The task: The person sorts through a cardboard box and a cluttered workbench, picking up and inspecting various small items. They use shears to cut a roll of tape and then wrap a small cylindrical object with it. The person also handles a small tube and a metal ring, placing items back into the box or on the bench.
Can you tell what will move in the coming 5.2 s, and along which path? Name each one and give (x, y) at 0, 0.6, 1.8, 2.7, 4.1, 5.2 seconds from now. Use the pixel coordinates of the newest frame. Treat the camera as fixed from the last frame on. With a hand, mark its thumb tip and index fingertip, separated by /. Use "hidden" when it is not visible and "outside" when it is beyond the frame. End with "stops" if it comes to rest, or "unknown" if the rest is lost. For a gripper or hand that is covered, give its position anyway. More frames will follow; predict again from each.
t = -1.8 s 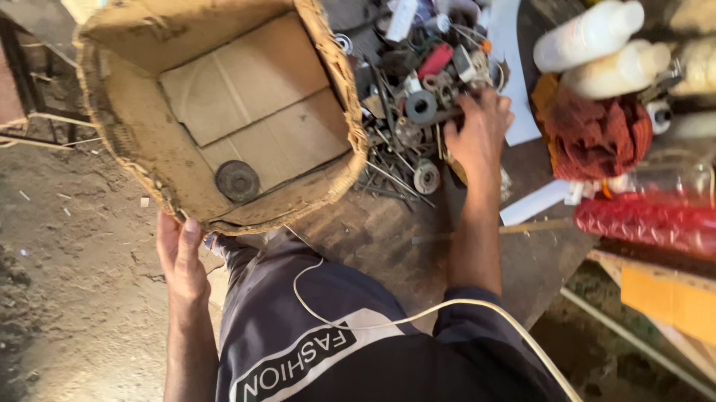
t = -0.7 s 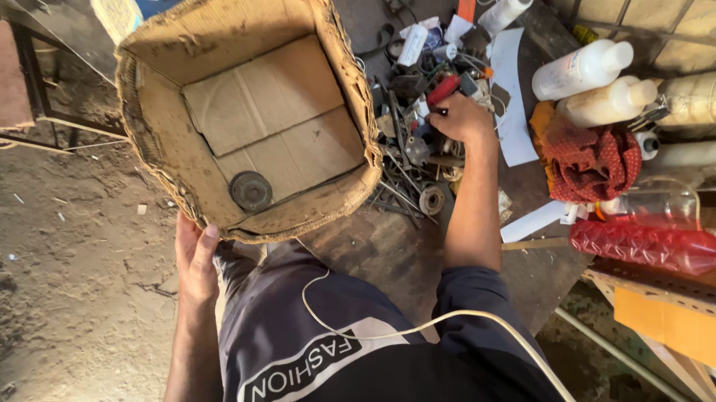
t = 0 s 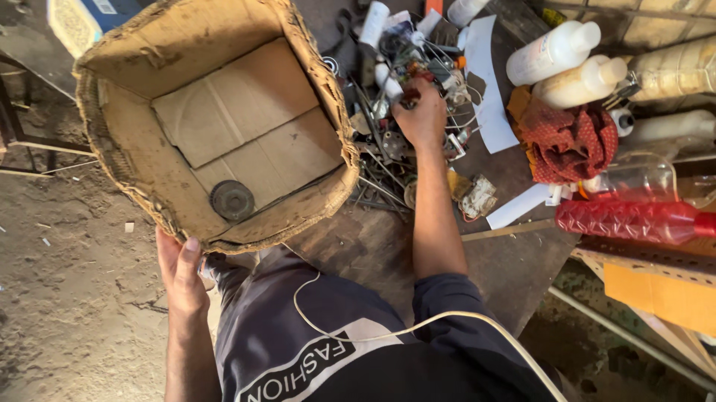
blue and yellow grease tube: (399, 26) (395, 35) (476, 16) (509, 219) stops
left hand: (194, 244)/(179, 203) (176, 241)/(132, 218) (353, 324)/(326, 319) (396, 291)/(340, 216) (291, 266)/(276, 232) (384, 174)/(386, 165)
right hand: (397, 104)/(405, 89) (425, 27)/(419, 16) (540, 16)/outside (495, 104)/(501, 90) (597, 10)/outside outside

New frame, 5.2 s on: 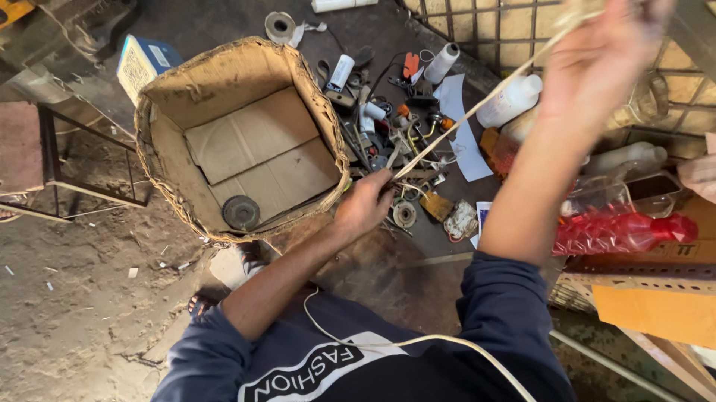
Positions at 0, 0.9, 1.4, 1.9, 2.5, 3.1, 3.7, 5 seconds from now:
roll of white cloth tape: (584, 9) (603, 27) (614, 37) (130, 335) outside outside outside outside
left hand: (389, 192)/(391, 185) (445, 105)/(445, 107) (264, 203)/(284, 189) (144, 366)/(101, 345) outside outside outside outside
right hand: (613, 14)/outside (665, 101)/outside (583, 93)/(647, 38) (153, 344)/(121, 306) (174, 267)/(165, 264) (191, 266)/(169, 247) (156, 276)/(155, 285) (184, 254)/(191, 270)

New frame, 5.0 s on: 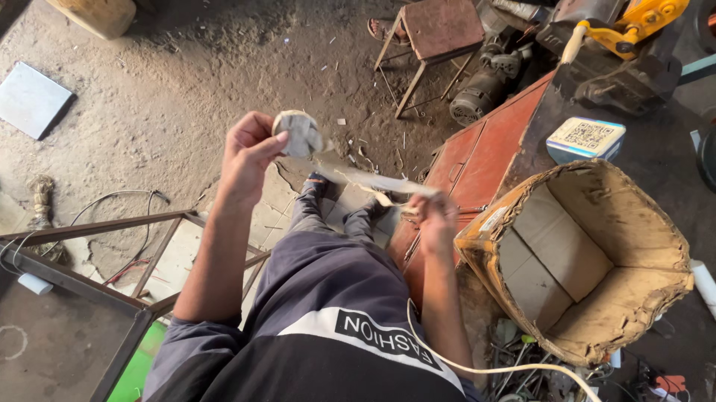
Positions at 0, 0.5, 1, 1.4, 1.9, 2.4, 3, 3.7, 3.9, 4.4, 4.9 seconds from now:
roll of white cloth tape: (296, 134) (333, 149) (318, 146) (308, 143) (344, 151) (364, 183) (389, 192) (394, 188) (386, 162) (355, 156) (330, 137)
left hand: (282, 133)/(277, 128) (319, 149)/(311, 144) (303, 149)/(294, 142) (292, 144)/(286, 136) (331, 161)/(322, 148) (353, 198)/(357, 171) (378, 212)/(377, 179) (382, 197)/(382, 177) (373, 172)/(371, 157) (340, 161)/(346, 145) (333, 154)/(333, 136)
right hand: (438, 193)/(424, 200) (379, 193)/(401, 150) (449, 179)/(438, 178) (454, 182)/(445, 178) (344, 208)/(353, 172) (369, 205)/(381, 169) (396, 207)/(402, 179) (375, 215)/(386, 174) (369, 200)/(381, 176) (395, 205)/(398, 183) (406, 205)/(410, 187)

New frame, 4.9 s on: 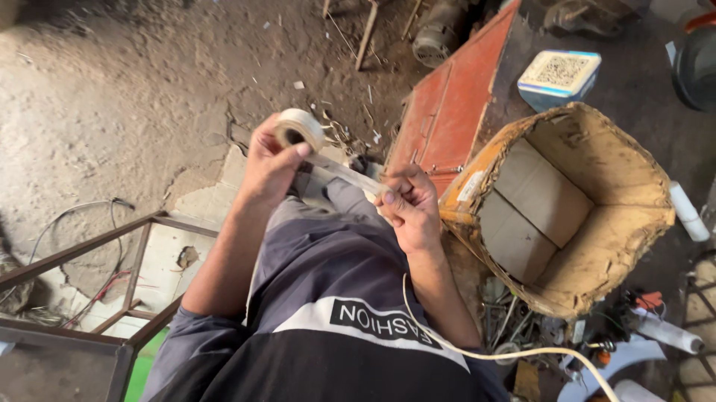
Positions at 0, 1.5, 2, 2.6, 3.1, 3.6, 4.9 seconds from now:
roll of white cloth tape: (298, 132) (442, 181) (444, 181) (450, 134) (452, 137) (457, 120) (490, 162)
brass-handled shears: hidden hidden hidden outside (369, 370) (434, 164) (426, 287)
left hand: (304, 151)/(302, 130) (436, 190)/(449, 186) (438, 190)/(454, 185) (444, 146)/(460, 136) (447, 151)/(463, 139) (455, 135)/(468, 119) (488, 156)/(487, 166)
right hand: (390, 196)/(393, 176) (400, 336)/(408, 333) (353, 348)/(363, 364) outside (368, 386)/(350, 367) (445, 206)/(394, 181) (394, 286)/(421, 289)

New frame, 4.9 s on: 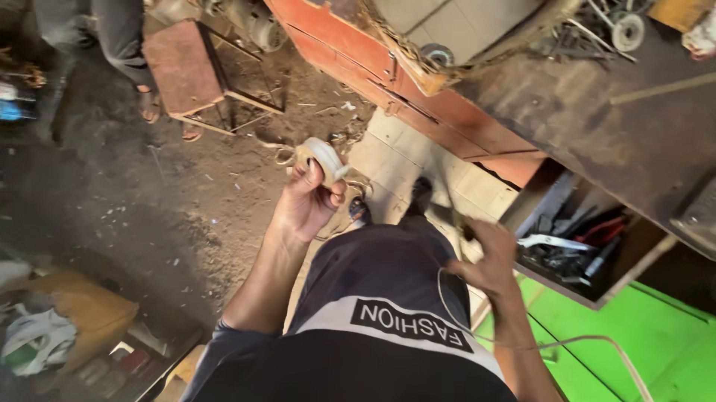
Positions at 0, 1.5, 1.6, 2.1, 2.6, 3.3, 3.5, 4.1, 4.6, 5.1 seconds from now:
roll of white cloth tape: (320, 161) (347, 210) (343, 207) (354, 201) (346, 206) (341, 207) (338, 209) (331, 216) (364, 211) (373, 232)
brass-handled shears: (461, 223) (440, 178) (444, 175) (424, 191) (420, 195) (424, 190) (433, 189) (523, 205) (574, 253) (424, 219)
left hand: (311, 168)/(327, 160) (343, 212)/(355, 204) (337, 212)/(352, 202) (353, 212)/(354, 204) (340, 209)/(348, 209) (338, 212)/(347, 198) (333, 211)/(346, 191) (344, 231)/(348, 205) (369, 213)/(359, 203) (384, 225)/(358, 228)
right hand: (443, 267)/(464, 223) (452, 215)/(466, 165) (453, 214)/(461, 159) (429, 223)/(446, 170) (422, 220)/(448, 173) (427, 193)/(457, 173) (432, 188)/(459, 168) (513, 232)/(527, 209) (563, 263)/(555, 268) (450, 281)/(440, 232)

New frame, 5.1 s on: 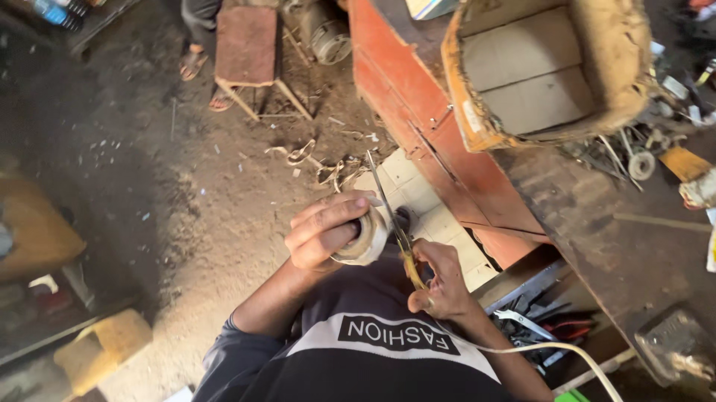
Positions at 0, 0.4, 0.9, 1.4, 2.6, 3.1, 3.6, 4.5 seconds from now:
roll of white cloth tape: (361, 237) (344, 267) (342, 280) (341, 266) (342, 283) (342, 283) (341, 277) (389, 176)
brass-handled shears: (404, 246) (389, 249) (394, 257) (403, 257) (409, 266) (411, 267) (414, 264) (525, 315)
left hand: (373, 234)/(349, 229) (349, 259)/(329, 257) (342, 269)/(321, 272) (347, 259)/(322, 259) (348, 266)/(327, 269) (346, 266)/(326, 270) (345, 271)/(322, 269) (394, 181)/(398, 169)
right hand: (412, 309)/(413, 264) (391, 315)/(403, 260) (391, 320)/(412, 273) (410, 323)/(424, 274) (401, 315)/(428, 280) (402, 310)/(436, 287) (404, 303)/(431, 280) (509, 311)/(512, 324)

